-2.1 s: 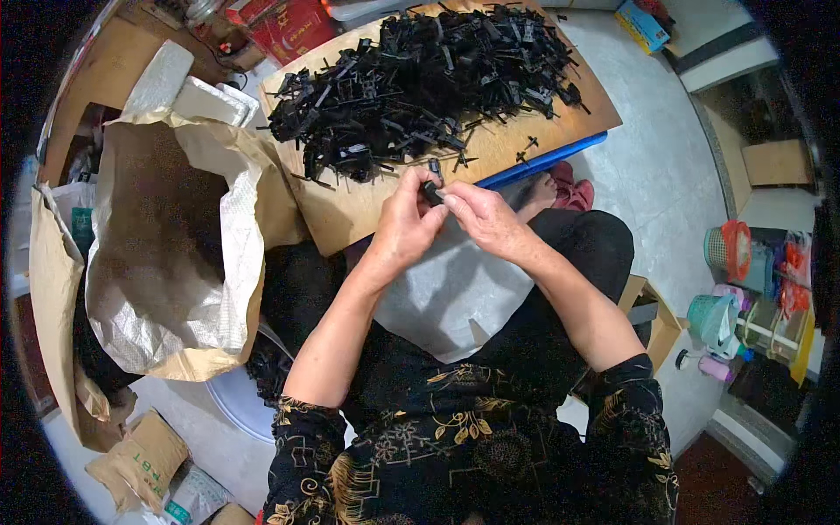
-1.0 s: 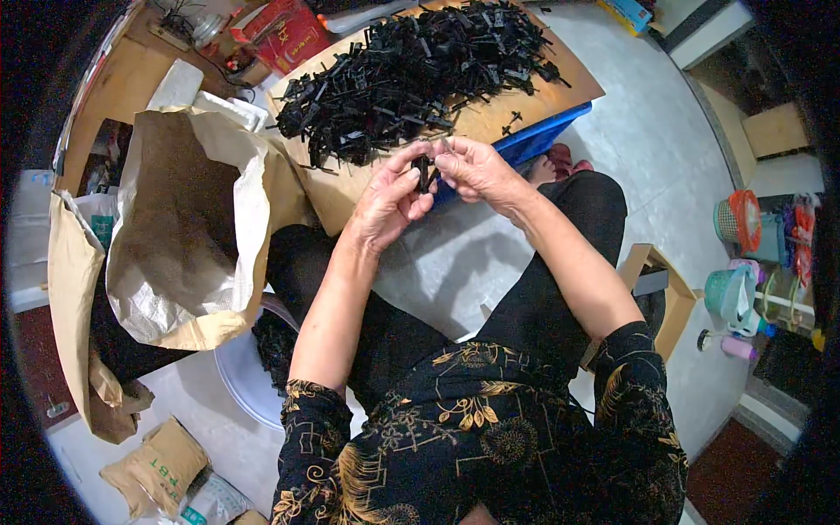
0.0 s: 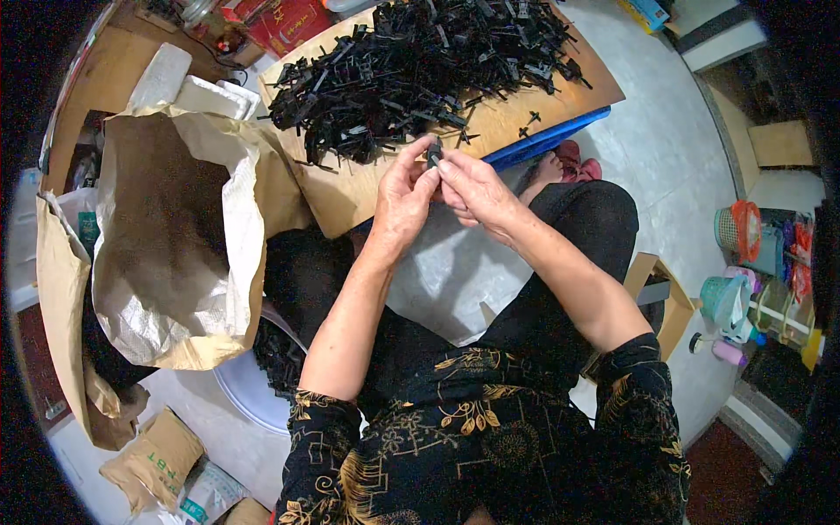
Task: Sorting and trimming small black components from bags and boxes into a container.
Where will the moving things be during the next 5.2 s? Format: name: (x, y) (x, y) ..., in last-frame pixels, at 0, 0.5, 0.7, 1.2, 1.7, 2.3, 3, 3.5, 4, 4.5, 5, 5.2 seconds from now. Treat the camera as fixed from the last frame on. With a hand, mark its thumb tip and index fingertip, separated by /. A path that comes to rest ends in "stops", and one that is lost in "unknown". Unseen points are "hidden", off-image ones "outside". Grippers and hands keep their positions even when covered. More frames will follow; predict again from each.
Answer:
small metal trimming blade: (437, 161) (433, 167) (426, 174) (437, 145) (445, 193) (459, 283) (445, 279) (437, 262) (447, 265) (459, 257) (444, 266) (442, 266)
small black plastic part: (433, 155) (427, 165) (424, 171) (401, 218) (404, 233) (422, 324) hidden hidden (419, 314) hidden hidden hidden
small black plastic part: (437, 145) (437, 145) (437, 145) (439, 149) (431, 183) (446, 314) (435, 294) (430, 281) (435, 297) (447, 299) (438, 278) (437, 274)
left hand: (437, 172)/(435, 141) (431, 175)/(429, 146) (425, 183)/(423, 157) (399, 185)/(403, 193) (404, 179)/(422, 190) (443, 287)/(456, 264) (450, 289)/(437, 269) (440, 270)/(428, 254) (430, 277)/(437, 251) (448, 290)/(452, 262) (438, 277)/(437, 251) (437, 275)/(436, 250)
right hand: (443, 164)/(428, 162) (436, 167)/(426, 168) (426, 175)/(419, 179) (428, 155)/(454, 139) (446, 191)/(444, 170) (466, 287)/(450, 265) (451, 286)/(447, 280) (443, 268)/(441, 263) (452, 268)/(446, 264) (448, 275)/(445, 270) (451, 269)/(438, 255) (447, 270)/(433, 254)

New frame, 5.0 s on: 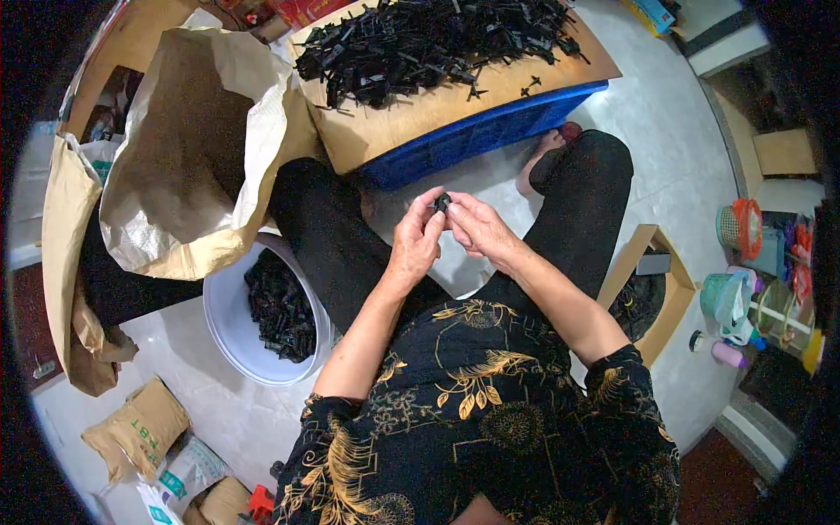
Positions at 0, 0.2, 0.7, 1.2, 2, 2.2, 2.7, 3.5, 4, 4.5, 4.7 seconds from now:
small metal trimming blade: (448, 206) (445, 206) (439, 207) (476, 69) (463, 123) (463, 163) (451, 189) (440, 192) (453, 172) (454, 180) (459, 182)
small black plastic part: (461, 76) (461, 76) (461, 76) (463, 77) (446, 129) (451, 167) (439, 191) (435, 188) (412, 178) (442, 202) (450, 206)
left hand: (441, 215)/(441, 192) (441, 213)/(440, 191) (434, 213)/(435, 189) (265, 311)/(251, 291) (467, 174)/(429, 129) (468, 191)/(448, 151) (446, 200)/(444, 173) (440, 197)/(440, 174) (417, 185)/(410, 166) (438, 203)/(443, 179) (450, 211)/(450, 186)
right hand: (455, 206)/(442, 198) (450, 206)/(438, 197) (440, 203)/(432, 195) (470, 83)/(478, 71) (459, 139)/(461, 147) (458, 177)/(460, 183) (455, 186)/(443, 181) (441, 194)/(435, 177) (448, 181)/(442, 182) (452, 192)/(453, 197) (456, 196)/(458, 202)

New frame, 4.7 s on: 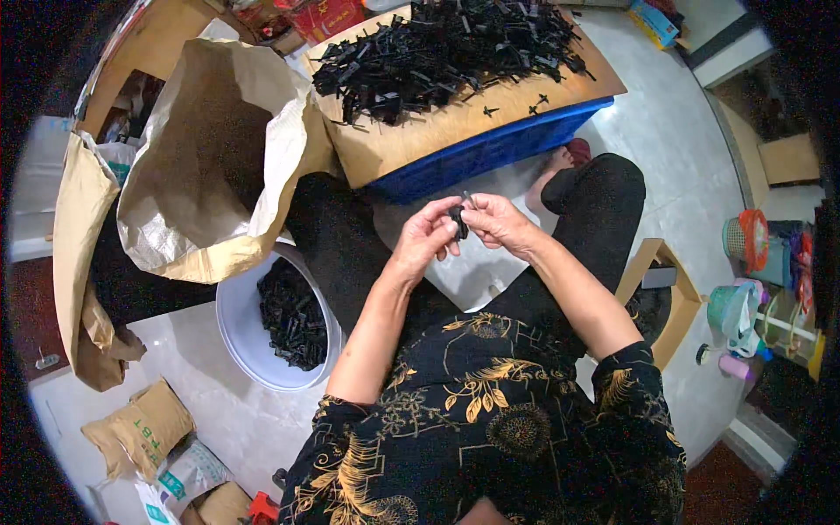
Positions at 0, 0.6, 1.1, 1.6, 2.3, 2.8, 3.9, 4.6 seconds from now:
small metal trimming blade: (467, 198) (452, 217) (446, 215) (362, 121) hidden hidden (455, 212) (447, 210)
small black plastic part: (458, 220) (440, 211) (435, 207) (419, 222) (425, 237) (403, 235) hidden hidden
small black plastic part: (349, 113) (349, 113) (349, 113) (349, 113) (360, 120) (359, 135) (441, 211) (438, 210)
left hand: (458, 225)/(459, 202) (453, 222)/(444, 205) (448, 223)/(440, 209) (414, 202)/(423, 215) (429, 214)/(430, 209) (392, 196)/(398, 196) (461, 222)/(447, 204) (449, 215)/(439, 201)
right hand: (464, 211)/(466, 218) (457, 216)/(454, 226) (450, 219)/(454, 224) (374, 143)/(375, 131) (379, 131)/(382, 130) (397, 142)/(393, 139) (462, 213)/(462, 214) (453, 214)/(456, 217)

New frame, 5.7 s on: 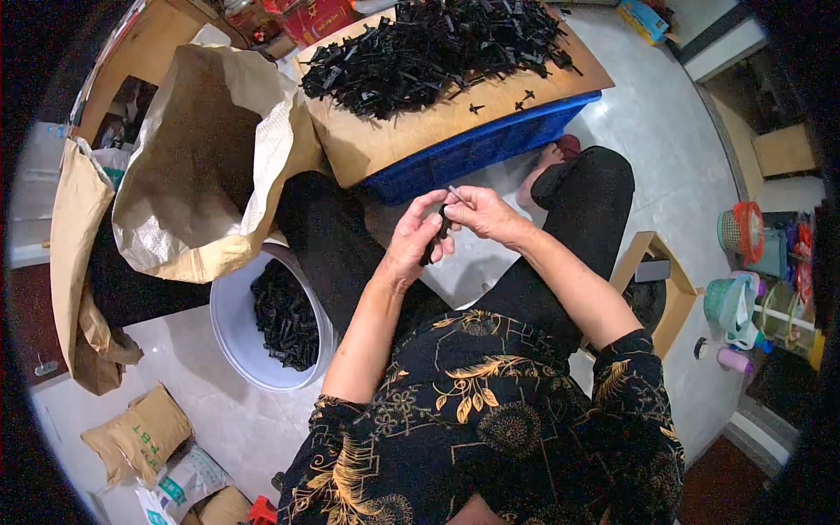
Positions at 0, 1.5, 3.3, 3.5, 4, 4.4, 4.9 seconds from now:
small metal trimming blade: (454, 192) (429, 205) (465, 148) (464, 173) (459, 187) (449, 196) (447, 197)
small black plastic part: (444, 218) (429, 198) hidden hidden hidden hidden hidden
small black plastic part: hidden hidden (430, 155) (432, 167) (437, 193) stops
left hand: (444, 218)/(450, 196) (431, 209)/(427, 189) (455, 181)/(417, 143) (453, 195)/(428, 155) (453, 204)/(438, 180) (453, 202)/(446, 187) (452, 204)/(446, 192)
right hand: (447, 208)/(445, 211) (432, 201)/(428, 203) (461, 159)/(470, 174) (459, 185)/(467, 197) (462, 184)/(466, 201) (453, 197)/(455, 204) (452, 199)/(453, 205)

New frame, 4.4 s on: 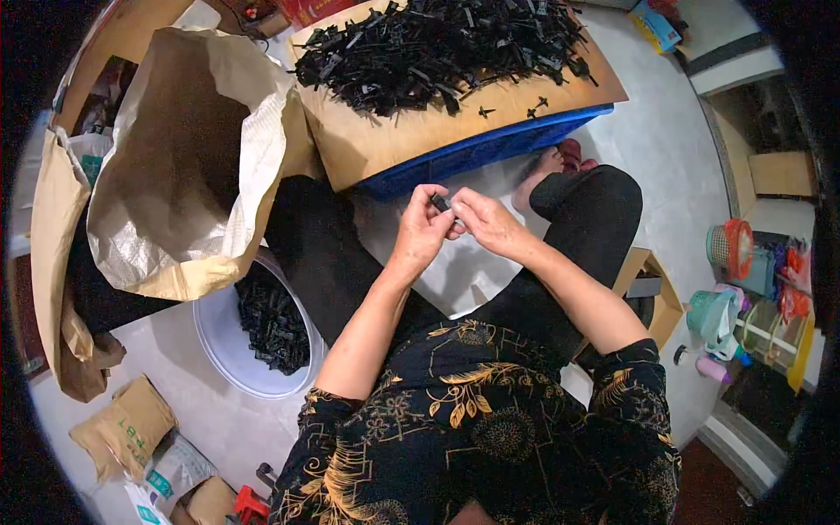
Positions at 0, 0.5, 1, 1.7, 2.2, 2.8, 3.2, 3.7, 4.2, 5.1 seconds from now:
small metal trimming blade: (450, 205) (448, 206) (444, 205) (457, 189) (450, 213) (444, 216) (440, 206) (463, 187) (459, 197) (443, 207)
small black plastic part: (440, 202) (438, 204) (436, 205) (421, 195) (436, 210) (436, 216) (434, 209) (426, 204) (450, 227) (437, 201)
left hand: (454, 211)/(446, 194) (452, 212)/(446, 199) (449, 213)/(445, 199) (437, 203)/(429, 183) (452, 219)/(443, 195) (450, 226)/(446, 212) (440, 213)/(435, 199) (424, 205)/(425, 179) (445, 226)/(456, 201) (442, 213)/(439, 188)
right hand: (455, 207)/(456, 214) (453, 209)/(453, 214) (449, 210)/(451, 213) (463, 194)/(455, 195) (459, 212)/(456, 213) (451, 222)/(452, 222) (444, 211)/(444, 209) (456, 202)/(452, 206) (455, 215)/(451, 219) (447, 207)/(438, 204)

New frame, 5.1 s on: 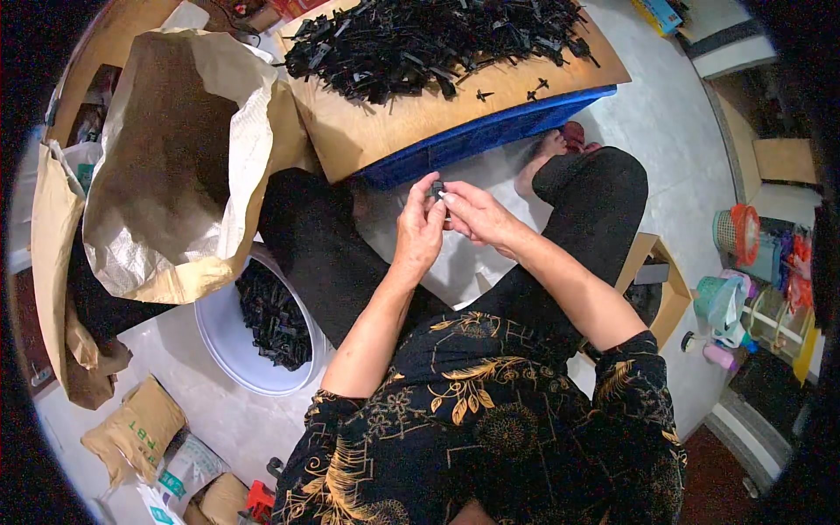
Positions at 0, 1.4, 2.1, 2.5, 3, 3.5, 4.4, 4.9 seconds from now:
small metal trimming blade: (442, 196) (455, 70) (484, 51) (507, 31) (484, 145) (463, 190) (444, 199) (447, 182)
small black plastic part: (436, 189) (436, 216) (443, 223) (444, 224) (435, 225) (431, 237) (426, 231) (423, 228)
small black plastic part: hidden hidden hidden hidden hidden (454, 200) (439, 203) (413, 182)
left hand: (441, 201)/(437, 175) (427, 197)/(430, 191) (432, 195)/(437, 199) (438, 199)/(441, 198) (435, 181)/(434, 160) (438, 193)/(428, 173) (455, 209)/(442, 194) (422, 184)/(414, 166)
right hand: (446, 195)/(437, 192) (445, 72)/(455, 74) (478, 56)/(487, 61) (507, 40)/(515, 42) (474, 156)/(481, 170) (461, 193)/(458, 193) (451, 203)/(457, 207) (447, 183)/(446, 187)

